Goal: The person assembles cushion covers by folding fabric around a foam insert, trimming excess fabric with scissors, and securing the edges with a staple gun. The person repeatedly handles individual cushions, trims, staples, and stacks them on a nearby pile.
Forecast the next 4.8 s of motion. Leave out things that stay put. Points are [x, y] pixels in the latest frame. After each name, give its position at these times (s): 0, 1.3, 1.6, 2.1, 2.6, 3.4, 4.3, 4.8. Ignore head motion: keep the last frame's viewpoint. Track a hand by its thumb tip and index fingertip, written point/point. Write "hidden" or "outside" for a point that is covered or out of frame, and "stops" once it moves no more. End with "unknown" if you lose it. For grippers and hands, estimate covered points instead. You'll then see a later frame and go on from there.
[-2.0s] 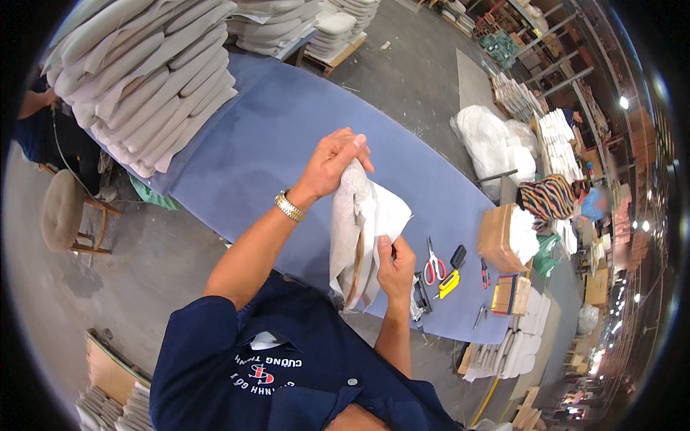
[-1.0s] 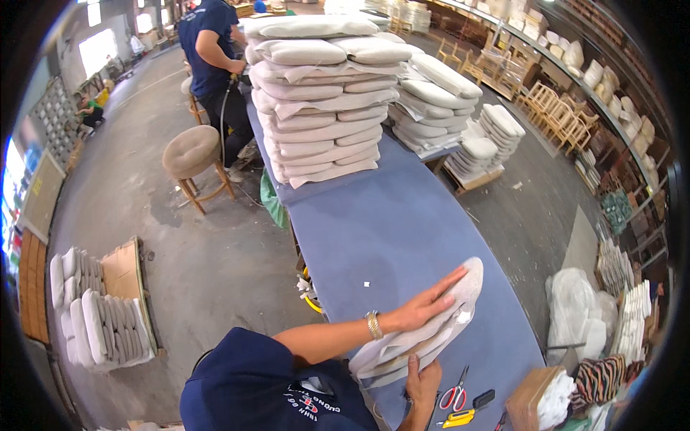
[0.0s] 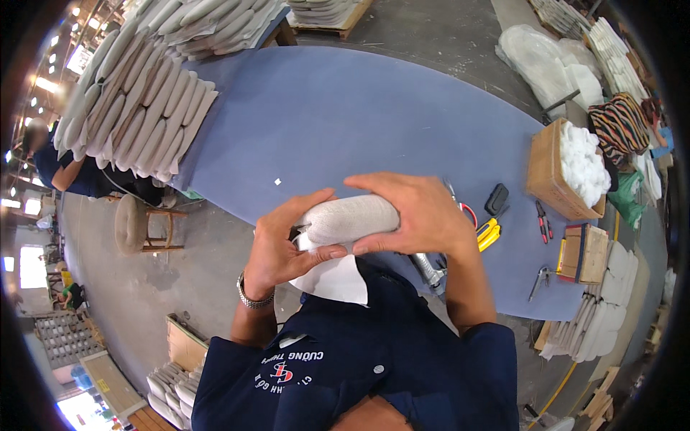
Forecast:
beige fabric-covered cushion: [343, 228] [371, 201] [373, 203] [355, 222] [380, 239] [375, 245] [362, 237] [361, 235]
red and white scissors: [463, 207] [463, 207] [463, 207] [463, 207] [451, 210] [442, 238] [395, 239] [393, 234]
left hand: [345, 254]/[327, 191] [344, 246]/[328, 194] [330, 243]/[322, 208] [339, 251]/[326, 214] [386, 216]/[397, 193] [404, 202]/[408, 193] [382, 180]/[380, 178] [380, 184]/[380, 181]
right hand: [358, 249]/[357, 183] [416, 114]/[397, 133] [425, 116]/[403, 136] [406, 190]/[407, 184] [453, 228]/[464, 208] [432, 237]/[422, 228] [397, 227]/[372, 240] [390, 223]/[369, 234]

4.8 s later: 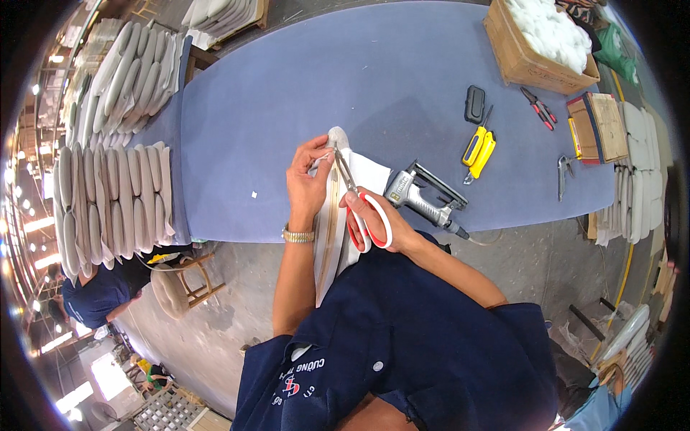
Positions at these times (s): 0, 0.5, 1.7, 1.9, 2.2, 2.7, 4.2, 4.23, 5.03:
beige fabric-covered cushion: [336, 213] [333, 214] [336, 210] [337, 209] [335, 210] [336, 209] [346, 216] [346, 216] [354, 230]
red and white scissors: [358, 203] [352, 198] [351, 200] [352, 198] [353, 197] [354, 198] [410, 182] [417, 181] [435, 164]
small fabric scrap: hidden hidden hidden hidden hidden hidden [302, 155] [305, 161] [322, 251]
left hand: [329, 154]/[329, 150] [326, 156]/[327, 153] [331, 159]/[330, 155] [330, 159]/[330, 155] [322, 154]/[322, 152] [322, 151]/[321, 150] [300, 157]/[301, 155] [301, 161]/[302, 159] [323, 256]/[325, 256]
right hand: [352, 191]/[342, 209] [344, 189]/[341, 209] [349, 183]/[337, 208] [348, 186]/[339, 208] [346, 186]/[338, 208] [352, 182]/[337, 209] [397, 191]/[405, 181] [407, 183]/[417, 170] [384, 113]/[382, 109]

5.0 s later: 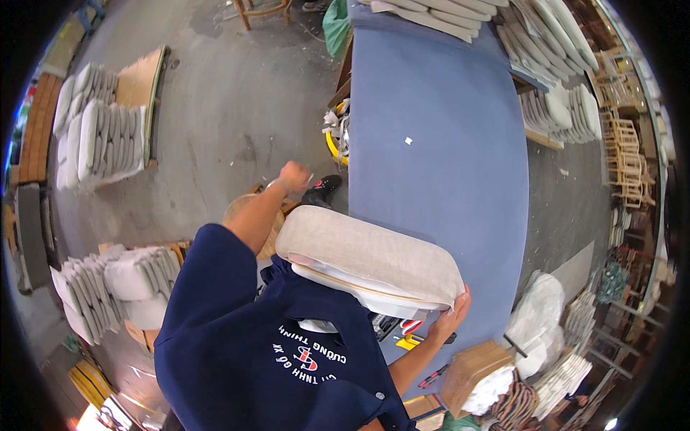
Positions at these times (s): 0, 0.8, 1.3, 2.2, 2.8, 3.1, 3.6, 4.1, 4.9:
beige fabric-covered cushion: [372, 259] [405, 243] [518, 229] [382, 207] [433, 250] [471, 257] [467, 244] [464, 240] [448, 215]
left hand: [304, 180]/[302, 180] [375, 213]/[368, 195] [439, 244]/[443, 190] [356, 140]/[345, 128] [378, 185]/[378, 185] [432, 218]/[419, 220] [395, 233]/[403, 205] [405, 227]/[405, 202] [397, 198]/[391, 179]
right hand: [466, 295]/[463, 285] [461, 269]/[453, 257] [525, 256]/[553, 236] [412, 256]/[428, 251] [503, 295]/[504, 285] [491, 275]/[502, 271] [418, 247]/[431, 238] [409, 238]/[415, 237] [399, 317]/[404, 320]

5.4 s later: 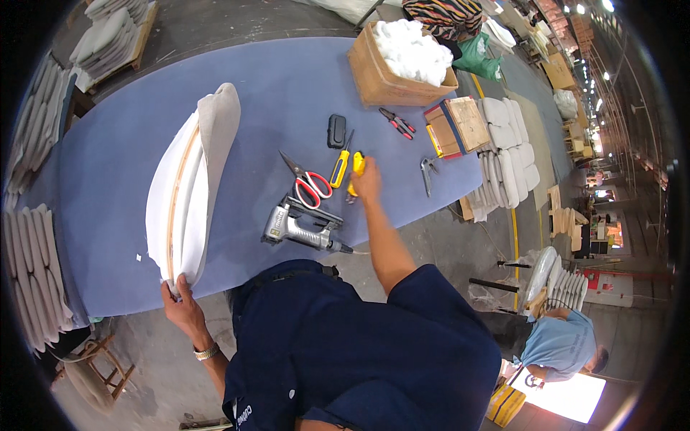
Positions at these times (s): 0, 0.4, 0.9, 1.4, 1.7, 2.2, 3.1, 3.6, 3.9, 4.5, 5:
beige fabric-covered cushion: [192, 183] [187, 184] [202, 181] [190, 192] [173, 183] [197, 203] [187, 208] [191, 205] [192, 207] [188, 202] [183, 201]
silver pneumatic staple gun: [300, 226] [300, 226] [300, 226] [289, 227] [287, 228] [276, 239] [200, 307] [189, 314] [190, 313] [189, 308] [202, 293]
yellow utility knife: [357, 170] [398, 176] stops
yellow and black screwdriver: [341, 166] [336, 177] [379, 178] [370, 194] stops
left hand: [178, 275]/[172, 277] [176, 278]/[167, 281] [199, 261]/[186, 266] [195, 265]/[180, 269] [182, 241]/[171, 244] [217, 263]/[192, 267] [204, 271]/[185, 266] [208, 276]/[185, 265] [209, 278]/[186, 265] [213, 278]/[192, 265] [206, 268]/[184, 258]
right hand: [354, 173]/[366, 161] [327, 164]/[333, 148] [376, 147]/[383, 135] [302, 228]/[294, 204] [302, 227]/[294, 195] [294, 223]/[292, 205] [238, 277]/[219, 252] [230, 285]/[209, 260] [233, 285]/[210, 260] [231, 279]/[212, 258] [231, 267]/[218, 247]

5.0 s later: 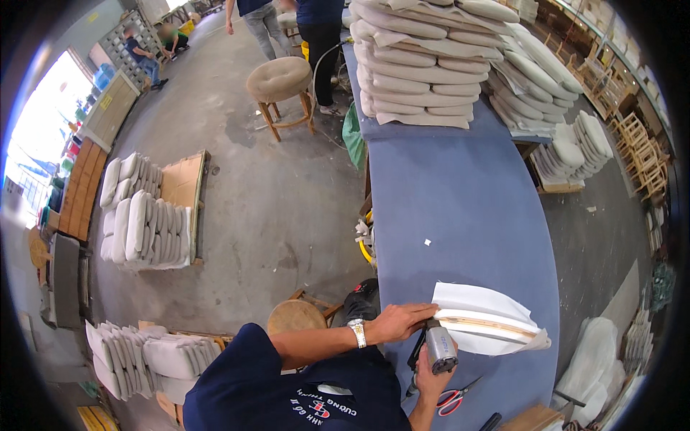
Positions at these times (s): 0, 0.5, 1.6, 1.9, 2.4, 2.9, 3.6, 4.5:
beige fabric-covered cushion: [485, 320] [484, 323] [480, 328] [481, 328] [478, 333] [480, 328] [480, 330] [487, 316]
silver pneumatic staple gun: [437, 348] [433, 352] [427, 356] [428, 356] [422, 359] [428, 365] [428, 386] [431, 379]
left hand: [422, 324]/[437, 307] [414, 323]/[429, 306] [413, 326]/[430, 314] [410, 326]/[432, 312] [405, 332]/[428, 317] [415, 329]/[429, 308] [417, 332]/[426, 307] [427, 329]/[435, 306]
right hand: [422, 350]/[438, 338] [419, 350]/[438, 336] [414, 356]/[437, 337] [416, 353]/[438, 338] [411, 357]/[432, 341] [413, 362]/[437, 347] [419, 385]/[439, 376] [457, 327]/[466, 325]

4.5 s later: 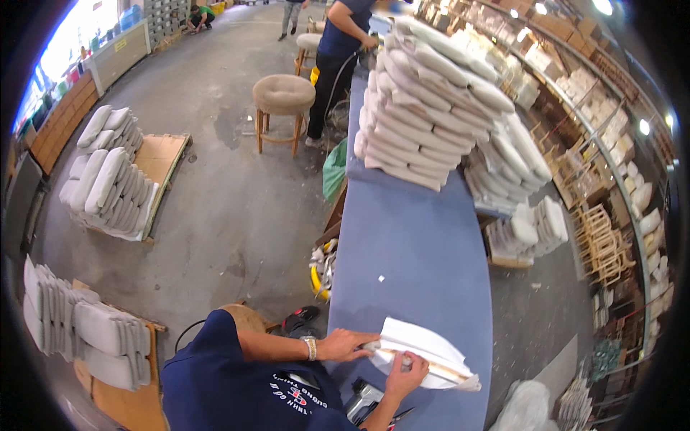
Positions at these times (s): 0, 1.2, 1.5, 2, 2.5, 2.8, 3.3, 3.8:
beige fabric-covered cushion: [424, 353] [419, 321] stops
left hand: [369, 354]/[378, 335] [341, 303]/[351, 305] [336, 302]/[340, 305] [330, 265]/[330, 266] [268, 268]/[266, 268] [246, 268]/[243, 271] [246, 253]/[242, 255] [300, 265]/[300, 267]
right hand: [397, 356]/[405, 356] [353, 299]/[351, 304] [347, 300]/[342, 302] [330, 271]/[336, 268] [335, 247]/[342, 241] [324, 252]/[331, 246] [325, 262]/[333, 258] [327, 279]/[337, 274]

